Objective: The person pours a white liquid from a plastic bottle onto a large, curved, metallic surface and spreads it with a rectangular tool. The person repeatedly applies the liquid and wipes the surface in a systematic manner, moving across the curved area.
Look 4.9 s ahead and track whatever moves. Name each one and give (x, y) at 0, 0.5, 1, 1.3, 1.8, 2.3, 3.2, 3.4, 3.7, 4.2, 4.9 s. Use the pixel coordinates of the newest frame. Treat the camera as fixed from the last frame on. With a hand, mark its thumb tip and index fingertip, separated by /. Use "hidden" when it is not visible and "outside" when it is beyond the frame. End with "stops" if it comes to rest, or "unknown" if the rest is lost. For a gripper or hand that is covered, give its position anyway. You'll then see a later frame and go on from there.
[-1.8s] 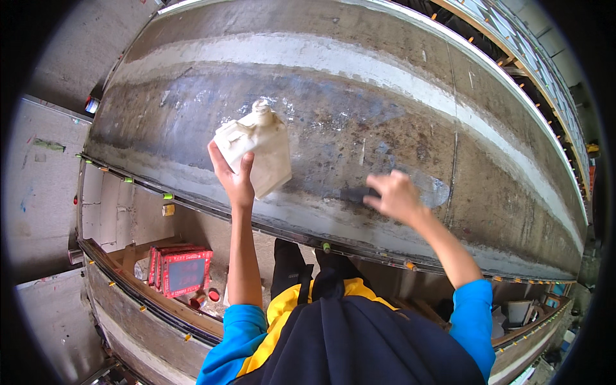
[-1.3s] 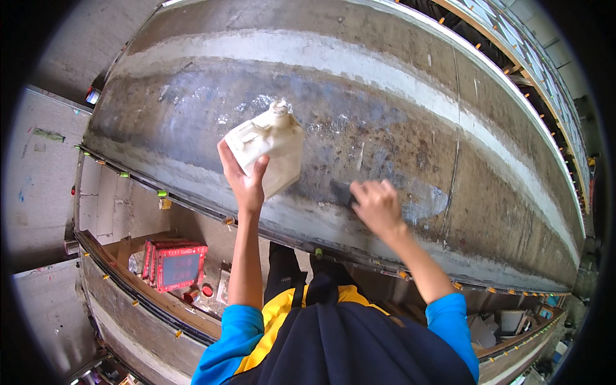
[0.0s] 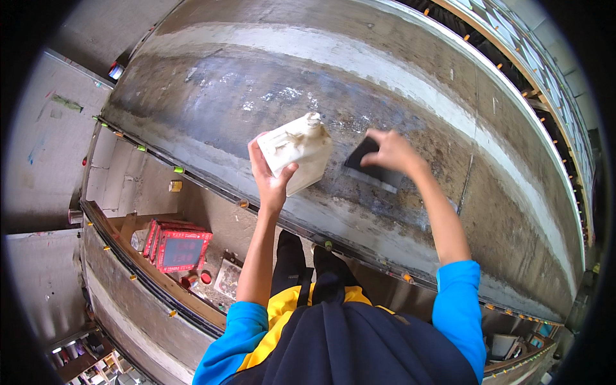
white plastic bottle: (297, 153) (291, 148) (304, 120) (300, 101) (294, 89) (322, 102) (368, 126) (359, 129) (357, 133) (383, 142) (400, 147)
dark rectangular scraper: (371, 163) (375, 183) (376, 192) (402, 143) (354, 183) (386, 179) (422, 193) (403, 217) (394, 212) (424, 234) (446, 220)
left hand: (299, 162)/(268, 134) (292, 157)/(259, 132) (300, 127)/(273, 102) (295, 110)/(277, 81) (290, 90)/(279, 67) (318, 103)/(308, 76) (366, 127)/(342, 94) (361, 133)/(334, 99) (360, 137)/(331, 103) (386, 147)/(360, 110) (403, 152)/(378, 110)
right hand: (366, 158)/(368, 134) (382, 179)/(388, 167) (374, 192)/(379, 173) (399, 152)/(404, 144) (361, 168)/(389, 165) (387, 189)/(403, 184) (420, 208)/(429, 196) (409, 223)/(417, 210) (399, 216)/(408, 205) (425, 240)/(437, 229) (443, 231)/(454, 226)

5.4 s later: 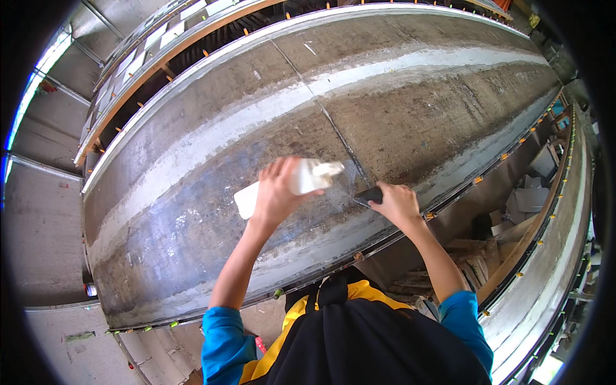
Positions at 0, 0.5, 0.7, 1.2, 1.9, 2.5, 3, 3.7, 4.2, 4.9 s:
white plastic bottle: (285, 186) (309, 164) (301, 149) (279, 154) (245, 179) (226, 192) (221, 201) (191, 218) (199, 225) (234, 155)
dark rectangular scraper: (370, 196) (416, 187) (411, 179) (329, 185) (362, 164) (360, 195) (317, 192) (298, 195) (322, 184) (362, 181)
left hand: (319, 194)/(301, 160) (345, 186)/(351, 157) (341, 163)/(339, 130) (283, 143)/(256, 127) (244, 177)/(219, 160) (227, 192)/(205, 173) (221, 202)/(198, 185) (190, 223)/(170, 206) (205, 228)/(187, 206) (268, 170)/(275, 141)
right hand: (375, 197)/(384, 182) (419, 179)/(438, 174) (413, 181)/(428, 170) (345, 187)/(339, 176) (370, 177)/(368, 164) (367, 204)/(367, 186) (334, 196)/(329, 189) (308, 202)/(309, 188) (330, 197)/(332, 182) (364, 183)/(384, 169)

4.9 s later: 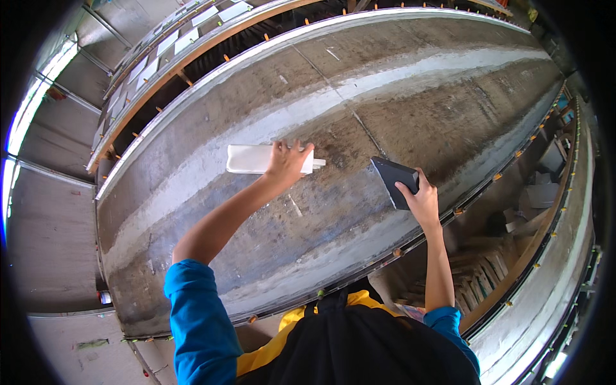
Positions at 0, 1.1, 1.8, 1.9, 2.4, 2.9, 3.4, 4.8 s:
white plastic bottle: (268, 160) (255, 155) (209, 185) (206, 191) (200, 214) (213, 207) (229, 198) (246, 182)
dark rectangular scraper: (396, 181) (363, 119) (292, 143) (273, 153) (293, 150) (359, 112) (329, 115) (382, 156)
left hand: (302, 174)/(309, 146) (277, 143)/(257, 124) (214, 185)/(189, 182) (210, 189)/(187, 188) (206, 210)/(184, 209) (218, 207)/(193, 205) (233, 201)/(206, 194) (278, 187)/(280, 162)
right hand: (398, 183)/(414, 169) (372, 124)/(375, 109) (302, 140)/(297, 128) (288, 151)/(282, 139) (290, 138)/(300, 118) (351, 106)/(357, 93) (334, 123)/(331, 120) (382, 151)/(402, 137)

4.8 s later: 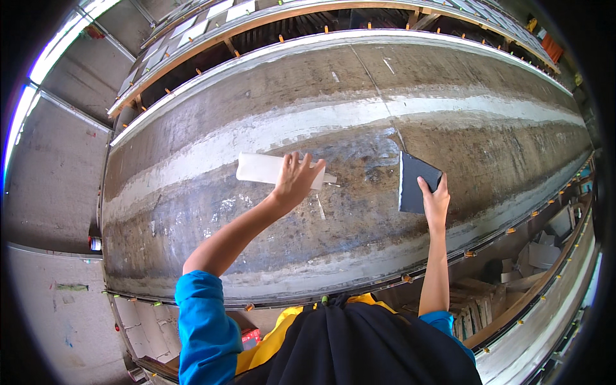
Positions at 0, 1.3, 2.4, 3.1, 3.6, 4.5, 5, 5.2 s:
white plastic bottle: (279, 170) (216, 204) (280, 173) (293, 167) (319, 159) (329, 162) stops
dark rectangular scraper: (417, 183) (279, 192) (353, 169) (382, 142) (395, 173) (399, 120) (409, 145) (395, 146)
left hand: (309, 184)/(318, 160) (221, 207)/(197, 195) (284, 174)/(251, 167) (302, 171)/(266, 161) (327, 165)/(290, 151) (337, 170)/(301, 151) (339, 167)/(305, 148) (340, 168)/(306, 146)
right hand: (419, 178)/(440, 170) (278, 184)/(296, 160) (369, 164)/(362, 158) (386, 154)/(386, 141) (398, 182)/(399, 170) (404, 128)/(406, 116) (404, 144)/(414, 130) (392, 131)/(409, 121)

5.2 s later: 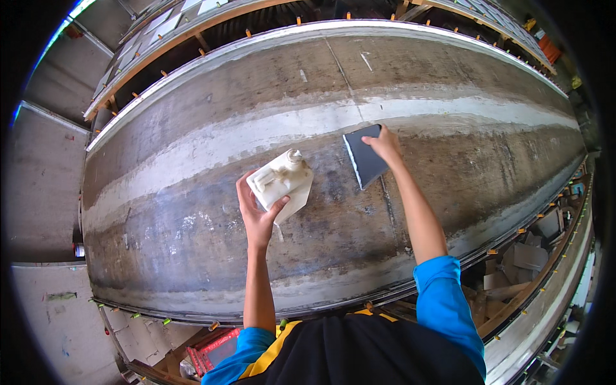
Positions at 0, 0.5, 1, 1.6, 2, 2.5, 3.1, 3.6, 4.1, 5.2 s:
white plastic bottle: (282, 185) (270, 193) (268, 198) (277, 185) (285, 184) (271, 187) (270, 183) (198, 212) (152, 246) (158, 249)
dark rectangular scraper: (366, 155) (389, 149) (385, 158) (362, 158) (386, 176) (390, 160) (376, 150) (355, 148) (253, 182) (254, 193)
left hand: (289, 196)/(253, 170) (279, 208)/(242, 180) (278, 213)/(243, 185) (286, 199)/(250, 171) (293, 195)/(257, 166) (279, 194)/(244, 171) (277, 191)/(242, 168) (198, 216)/(170, 208) (155, 248)/(137, 243) (163, 257)/(143, 243)
right hand: (361, 139)/(383, 125) (386, 134)/(405, 124) (380, 143)/(397, 129) (376, 165)/(365, 158) (378, 173)/(377, 160) (388, 146)/(400, 132) (382, 164)/(384, 145) (352, 157)/(357, 147) (258, 192)/(252, 181) (267, 203)/(253, 197)

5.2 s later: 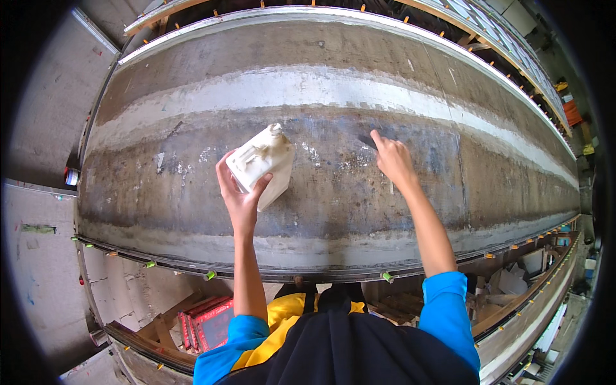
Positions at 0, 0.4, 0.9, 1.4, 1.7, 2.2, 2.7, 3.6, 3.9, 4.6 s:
white plastic bottle: (263, 165) (265, 174) (285, 186) (324, 206) (342, 218) (360, 212) (344, 176) (371, 149) (402, 150) (442, 213)
dark rectangular scraper: (370, 142) (344, 187) (417, 195) (442, 167) (355, 169) (399, 169) (385, 144) (461, 144) (419, 158) (460, 166)
left hand: (272, 175)/(235, 153) (274, 181)/(235, 159) (296, 193)/(256, 168) (335, 214)/(293, 192) (349, 219)/(303, 210) (365, 211)/(330, 204) (355, 181)/(314, 170) (381, 154)/(345, 134) (411, 157)/(378, 135) (448, 213)/(427, 207)
right hand: (379, 156)/(368, 146) (345, 177)/(364, 159) (422, 186)/(440, 172) (436, 158)/(452, 147) (357, 154)/(371, 135) (406, 154)/(416, 133) (388, 130)/(400, 113) (459, 133)/(469, 129) (430, 146)/(439, 133) (460, 156)/(463, 144)

